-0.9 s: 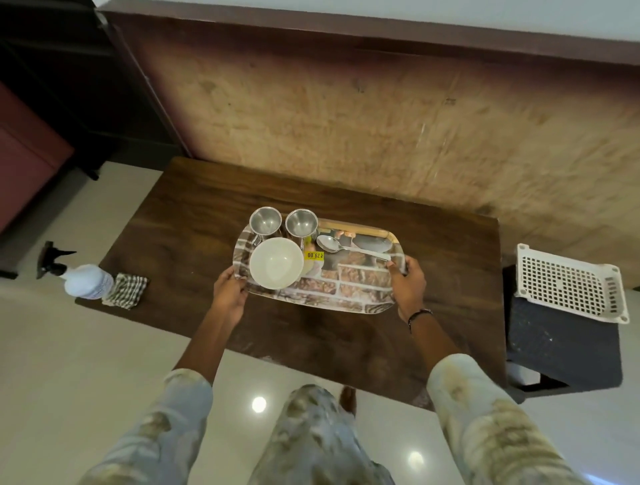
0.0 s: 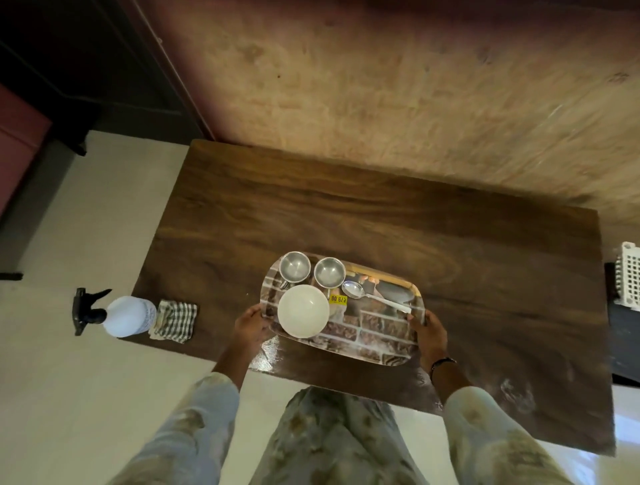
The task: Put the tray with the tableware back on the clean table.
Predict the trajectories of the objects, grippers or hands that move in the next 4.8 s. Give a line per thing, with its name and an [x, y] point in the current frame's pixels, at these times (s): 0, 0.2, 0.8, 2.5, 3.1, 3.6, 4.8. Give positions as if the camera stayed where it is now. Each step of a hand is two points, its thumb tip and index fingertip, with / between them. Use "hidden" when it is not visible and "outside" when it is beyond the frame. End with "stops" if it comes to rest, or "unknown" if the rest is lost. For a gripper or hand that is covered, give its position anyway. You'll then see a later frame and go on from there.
brick-patterned tray with tableware: [342, 311] [342, 322] [367, 283] [367, 278] stops
left hand: [269, 329]/[276, 315] [274, 341]/[277, 327] [301, 293]/[307, 290] [313, 287]/[309, 283] [262, 295]/[263, 288] [154, 356]/[160, 348] [111, 310]/[99, 284]
right hand: [409, 316]/[412, 312] [407, 326]/[409, 322] [425, 289]/[427, 285] [437, 294]/[439, 293] [390, 267]/[385, 262] [235, 288]/[234, 285] [173, 318]/[185, 297]

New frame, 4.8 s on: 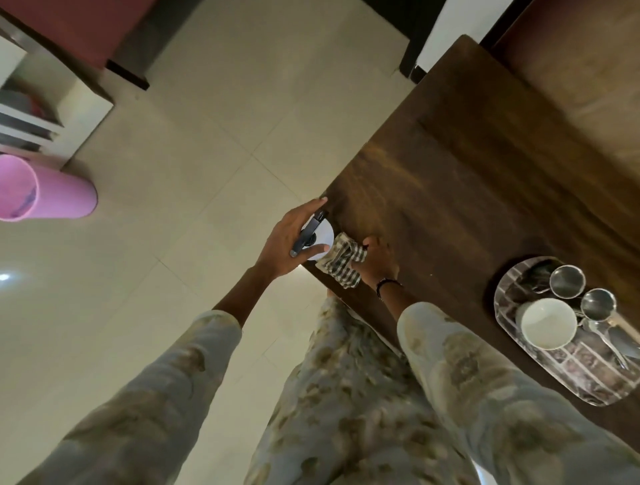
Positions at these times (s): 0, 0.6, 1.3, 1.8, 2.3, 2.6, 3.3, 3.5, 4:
white spray bottle with black trigger: [316, 236] [323, 243] [468, 353] outside outside outside outside outside outside
folded checkered cloth: [343, 260] [358, 265] [537, 384] outside outside outside outside outside outside
left hand: [331, 244]/[322, 202] [334, 241]/[328, 213] [533, 382]/[511, 332] outside outside outside outside outside outside
right hand: [351, 262]/[366, 243] [360, 271]/[366, 263] [539, 382]/[540, 357] outside outside outside outside outside outside

